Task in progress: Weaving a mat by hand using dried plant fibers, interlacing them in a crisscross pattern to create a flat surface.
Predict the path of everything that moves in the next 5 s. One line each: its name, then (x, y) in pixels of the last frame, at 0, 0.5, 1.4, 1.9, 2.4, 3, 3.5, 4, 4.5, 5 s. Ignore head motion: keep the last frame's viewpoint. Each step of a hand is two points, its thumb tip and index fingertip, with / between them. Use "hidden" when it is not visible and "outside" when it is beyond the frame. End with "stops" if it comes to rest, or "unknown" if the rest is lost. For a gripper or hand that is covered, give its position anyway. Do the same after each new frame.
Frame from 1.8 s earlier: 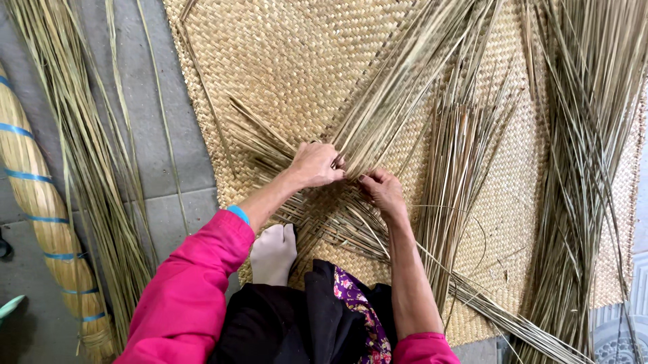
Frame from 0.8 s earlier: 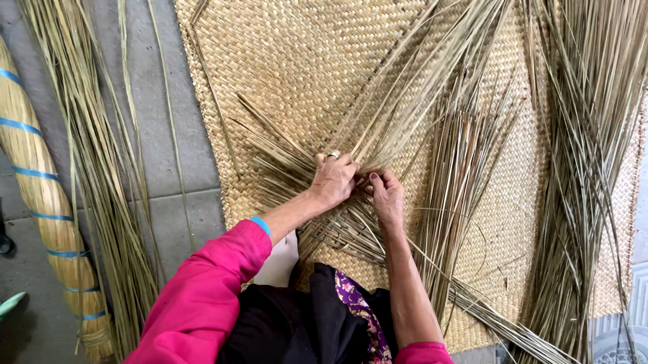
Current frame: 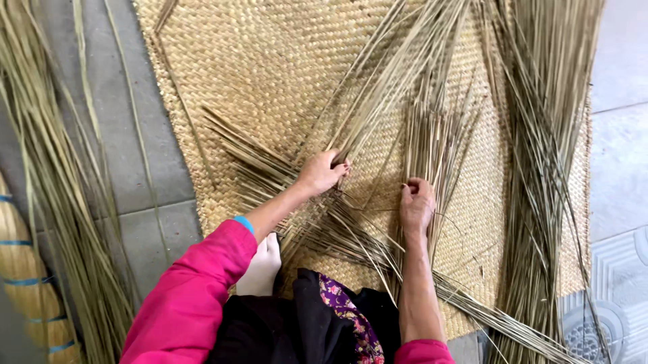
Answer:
single dried fiber strand: hidden (461, 162) (448, 166) (451, 165) (348, 186) (297, 171) (300, 168) (294, 169) stops
left hand: (348, 169)/(346, 169) (344, 168)/(345, 169) (344, 167)/(347, 170) (344, 167)/(347, 169) (350, 174)/(354, 169) (254, 126)/(243, 114) (256, 116)/(259, 116) (276, 129)/(282, 130) (239, 123)/(248, 121) (238, 114)/(236, 112)
right hand: (406, 187)/(409, 183) (452, 188)/(458, 186) (450, 192)/(450, 189) (457, 194)/(452, 190) (353, 173)/(350, 174) (342, 193)/(342, 190) stops

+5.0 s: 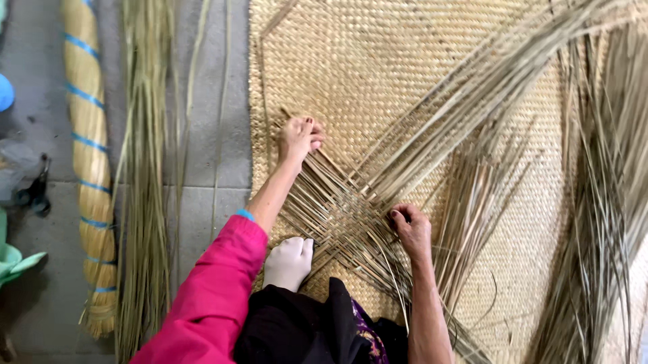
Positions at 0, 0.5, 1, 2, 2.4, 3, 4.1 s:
bunch of long dried fibers: (456, 123) (456, 123) (456, 123) (444, 135) (456, 136) (447, 135) (456, 119)
left hand: (313, 120)/(310, 118) (346, 170)/(347, 168) (368, 182)/(367, 169) (365, 184)/(363, 188) (375, 196)/(377, 191) (378, 197)/(372, 193) (406, 176)/(409, 172)
right hand: (391, 214)/(390, 211) (392, 213)/(389, 208) (399, 211)/(395, 212) (390, 207)/(391, 207) (391, 209)/(393, 204) (391, 199)/(388, 198) (472, 234)/(468, 232)

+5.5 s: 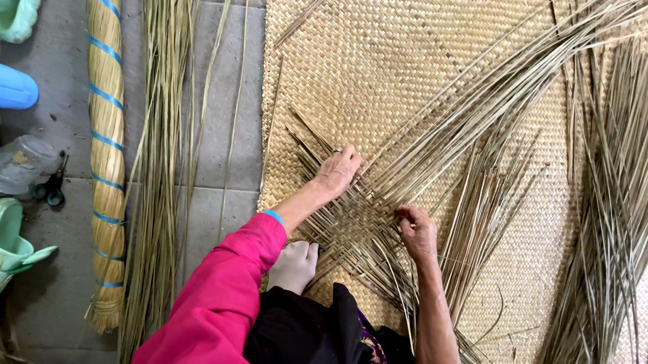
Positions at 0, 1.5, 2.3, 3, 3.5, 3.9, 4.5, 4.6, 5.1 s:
bunch of long dried fibers: (461, 121) (446, 143) (451, 143) (477, 135) (469, 133) (471, 125) stops
single dried fiber strand: hidden hidden hidden hidden hidden hidden (509, 230) (507, 228) (528, 222)
left hand: (349, 178)/(354, 175) (373, 188)/(371, 183) (379, 199)/(370, 195) (419, 210)/(414, 199) (415, 196)/(411, 195) (415, 194)/(406, 190) stops
right hand: (401, 219)/(397, 213) (400, 219)/(399, 212) (399, 204)/(397, 204) (420, 187)/(421, 177) (491, 255)/(490, 255) (501, 253)/(500, 254) (497, 252)/(500, 253) (494, 255)/(499, 257) (527, 231)/(523, 237)

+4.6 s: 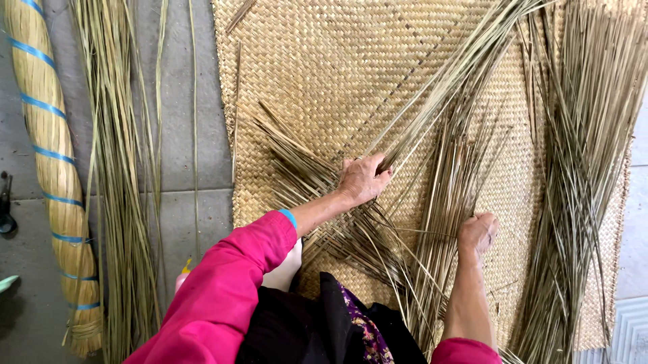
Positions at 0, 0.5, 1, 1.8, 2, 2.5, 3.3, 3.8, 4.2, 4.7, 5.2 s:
bunch of long dried fibers: (437, 96) (433, 97) (440, 103) (422, 100) (422, 100) (422, 100) (423, 117) (425, 117) (434, 127) (427, 121) (433, 112)
single dried fiber strand: (480, 194) (498, 186) (380, 186) (346, 171) (344, 174) hidden hidden hidden hidden hidden hidden
left hand: (389, 176)/(381, 171) (390, 173)/(384, 168) (382, 177)/(388, 176) (330, 156)/(343, 149) (332, 160)/(341, 155) (338, 170)/(341, 167) (354, 173)/(344, 174) (359, 182)/(352, 178) (366, 188)/(371, 183) (377, 188)/(375, 183) (391, 174)/(390, 177)
right hand: (470, 221)/(475, 222) (498, 194)/(495, 200) (384, 178)/(377, 187) (384, 199)/(381, 193) (384, 204)/(381, 198) (379, 206)/(375, 202) (377, 200)/(376, 191) (374, 189)/(380, 186) (376, 186)/(377, 187) (389, 173)/(386, 174) (438, 198)/(439, 197)

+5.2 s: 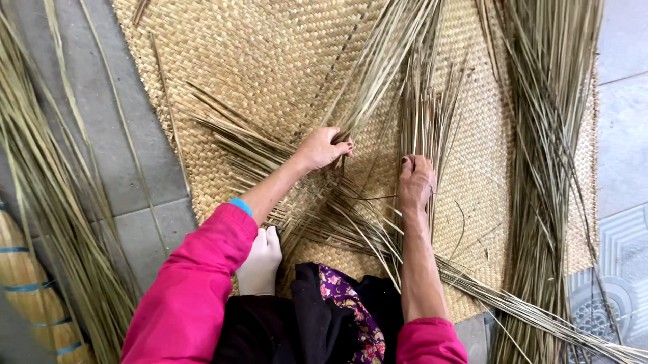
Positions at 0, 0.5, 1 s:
single dried fiber strand: (413, 150) (341, 168) (311, 148)
left hand: (349, 147)/(349, 150) (352, 140)/(358, 136) (275, 127)/(284, 125)
right hand: (407, 160)/(409, 159) (350, 174)/(346, 174) (363, 174)/(358, 168)

